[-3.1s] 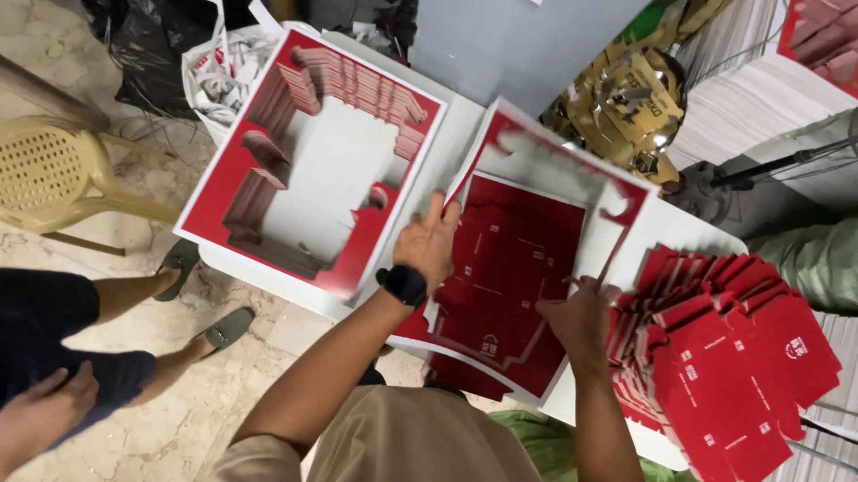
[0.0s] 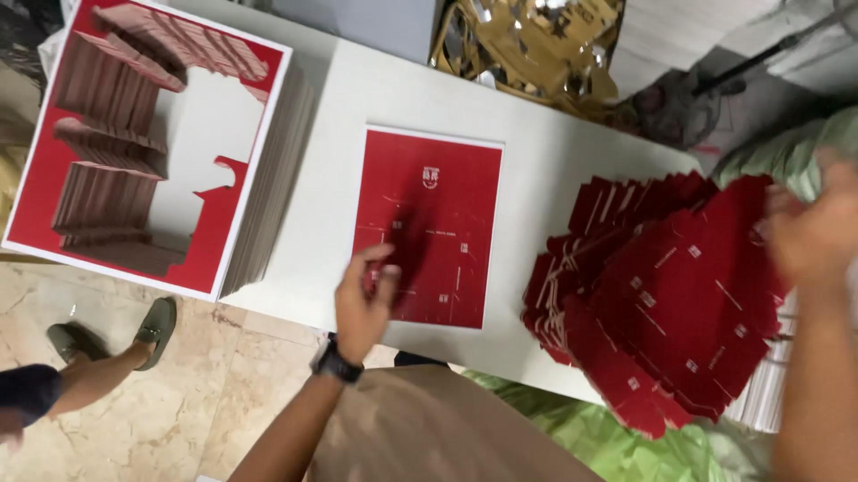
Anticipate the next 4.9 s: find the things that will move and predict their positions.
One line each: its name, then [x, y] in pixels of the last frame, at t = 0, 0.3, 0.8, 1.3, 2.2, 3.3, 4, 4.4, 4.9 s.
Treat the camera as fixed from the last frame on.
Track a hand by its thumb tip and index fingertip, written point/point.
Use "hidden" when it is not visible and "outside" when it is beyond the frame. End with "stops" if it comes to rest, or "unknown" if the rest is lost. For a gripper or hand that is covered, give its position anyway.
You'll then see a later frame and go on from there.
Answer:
bunch of red die-cut box blanks: [686, 305] [671, 293] stops
stack of red printed sheets: [428, 228] [433, 215] [408, 238] [394, 244] [393, 235] [409, 261] [393, 251] [395, 241] [403, 230]
batch of red pre-cut sheets with white border: [428, 228] [430, 213] [401, 235] [376, 245] [376, 239] [398, 259] [389, 249] [396, 240] [409, 229]
left hand: [387, 271]/[382, 250] [368, 292]/[345, 272] [324, 277]/[309, 271] [346, 315]/[340, 321] [353, 319]/[346, 330] unknown
right hand: [752, 175]/[776, 162] [467, 299]/[487, 283] [425, 321]/[432, 325] [427, 321]/[447, 311] [373, 305]/[376, 304] [375, 324]/[389, 314] [440, 337]/[440, 351] [435, 329]/[415, 337] [442, 326]/[419, 340]

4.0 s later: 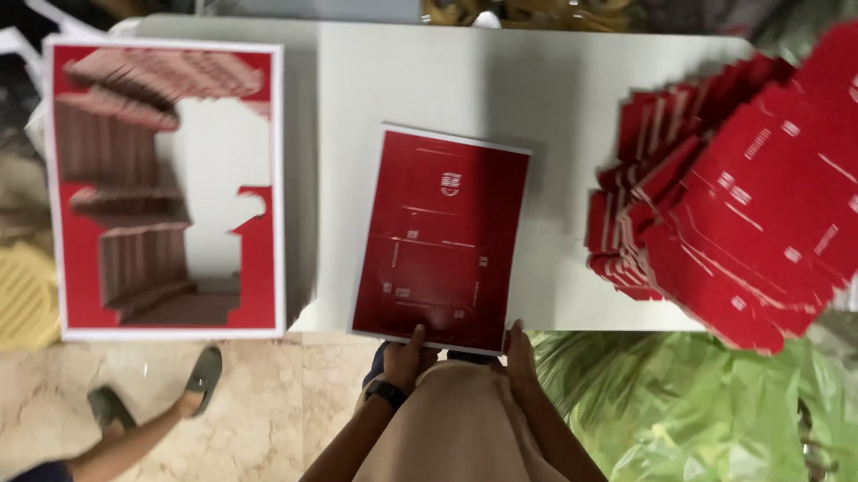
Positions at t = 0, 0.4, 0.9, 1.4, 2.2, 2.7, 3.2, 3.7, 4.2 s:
stack of red printed sheets: [441, 238] [446, 228] [453, 213] [444, 215] [454, 221] [455, 219] [445, 219] [444, 227] [436, 236]
batch of red pre-cut sheets with white border: [441, 238] [448, 228] [455, 212] [445, 215] [458, 222] [460, 219] [449, 219] [448, 226] [442, 225]
left hand: [423, 321]/[419, 337] [466, 316]/[480, 268] [462, 308]/[497, 248] [440, 331]/[441, 325] [439, 337]/[452, 322] [477, 312]/[510, 257] [458, 299]/[499, 252] [446, 294]/[451, 257] [367, 283]/[356, 273]
right hand: [516, 311]/[517, 323] [509, 304]/[489, 317] [516, 300]/[495, 319] [515, 311]/[497, 328] [509, 320]/[509, 334] [508, 314]/[485, 334] [489, 308]/[484, 330] [488, 305]/[489, 326] [507, 296]/[500, 329]

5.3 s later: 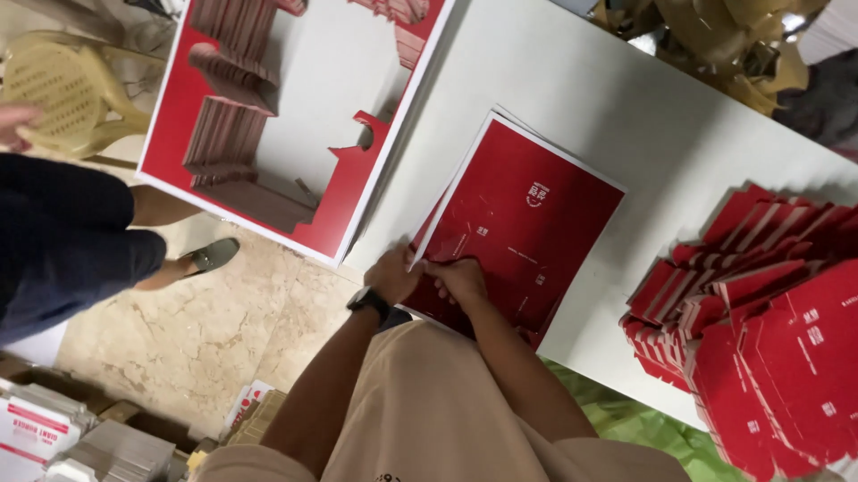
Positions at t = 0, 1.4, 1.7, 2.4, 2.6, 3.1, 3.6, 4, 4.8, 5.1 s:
batch of red pre-cut sheets with white border: [516, 234] [519, 236] [523, 238] [515, 256] [524, 298] [514, 256] [519, 252] [517, 256] [494, 255] [494, 254]
left hand: [428, 265]/[414, 261] [430, 297]/[421, 301] [436, 281]/[418, 281] [387, 261]/[395, 270] [420, 316]/[417, 274] [456, 292]/[443, 282] [461, 297]/[441, 288] [470, 319]/[434, 288] [447, 318]/[466, 255] [485, 335]/[536, 279]
right hand: [423, 266]/[435, 285] [435, 300]/[436, 314] [442, 280]/[446, 279] [516, 307]/[524, 308] [620, 355]/[596, 325] [524, 238]/[524, 245] [450, 309]/[458, 318] [459, 319]/[461, 325] [509, 345]/[511, 356] [517, 338]/[503, 349]

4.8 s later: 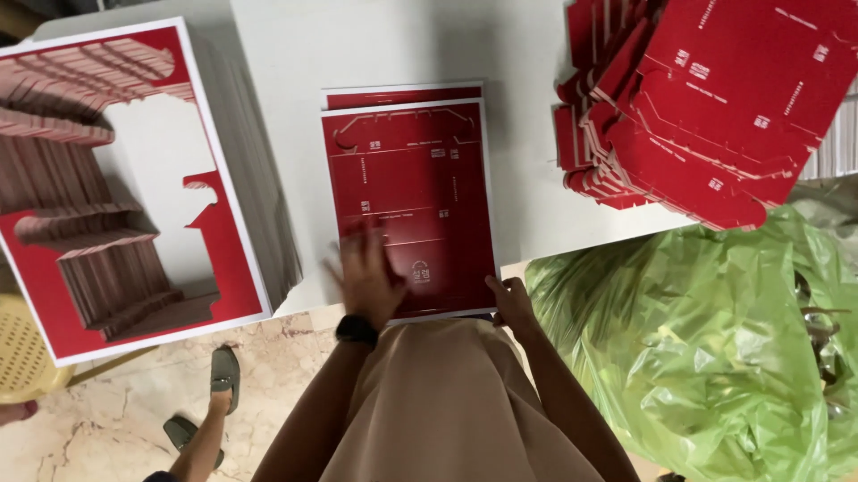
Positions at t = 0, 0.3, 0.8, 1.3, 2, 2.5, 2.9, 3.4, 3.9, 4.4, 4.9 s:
left hand: [405, 290]/[376, 227] [456, 281]/[458, 204] [454, 259]/[468, 184] [465, 263]/[465, 186] [465, 198]/[442, 156] [456, 202]/[438, 147] [470, 217]/[445, 151] [446, 214]/[423, 177] [359, 250]/[328, 241] [373, 252]/[363, 258] [355, 223]/[350, 238]
right hand: [485, 274]/[500, 283] [481, 264]/[483, 282] [476, 222]/[458, 242] [487, 220]/[464, 252] [460, 225]/[470, 221] [466, 228]/[472, 224] [467, 232]/[472, 221] [439, 259]/[441, 233] [466, 240]/[488, 229] [352, 227]/[376, 244] [359, 251]/[386, 266]

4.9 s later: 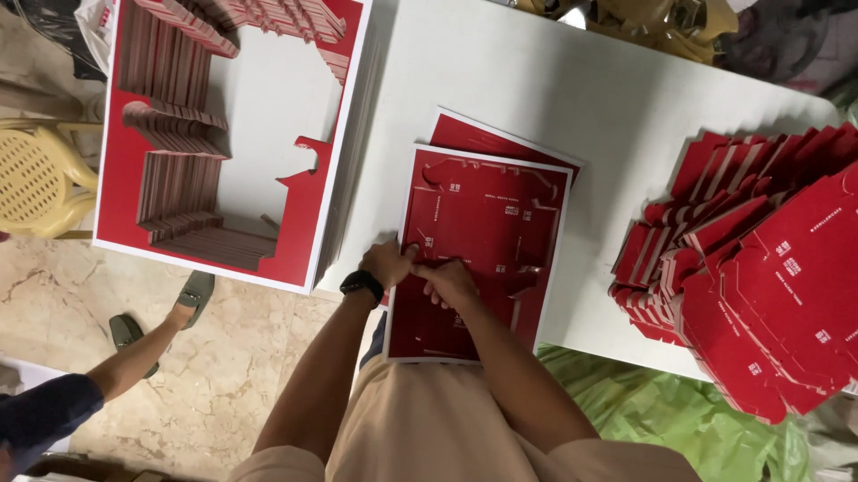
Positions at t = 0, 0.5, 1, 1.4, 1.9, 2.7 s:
batch of red pre-cut sheets with white border: [477, 254] [478, 255] [473, 259] [482, 267] [497, 266] [535, 236]
left hand: [419, 243]/[402, 249] [415, 247]/[409, 260] [412, 246]/[397, 247] [441, 300]/[424, 250] [447, 284]/[433, 236] [464, 249]/[469, 204]
right hand: [409, 269]/[424, 292] [413, 266]/[423, 285] [432, 270]/[436, 280] [517, 312]/[541, 261] [536, 308]/[559, 263] [561, 277]/[603, 235]

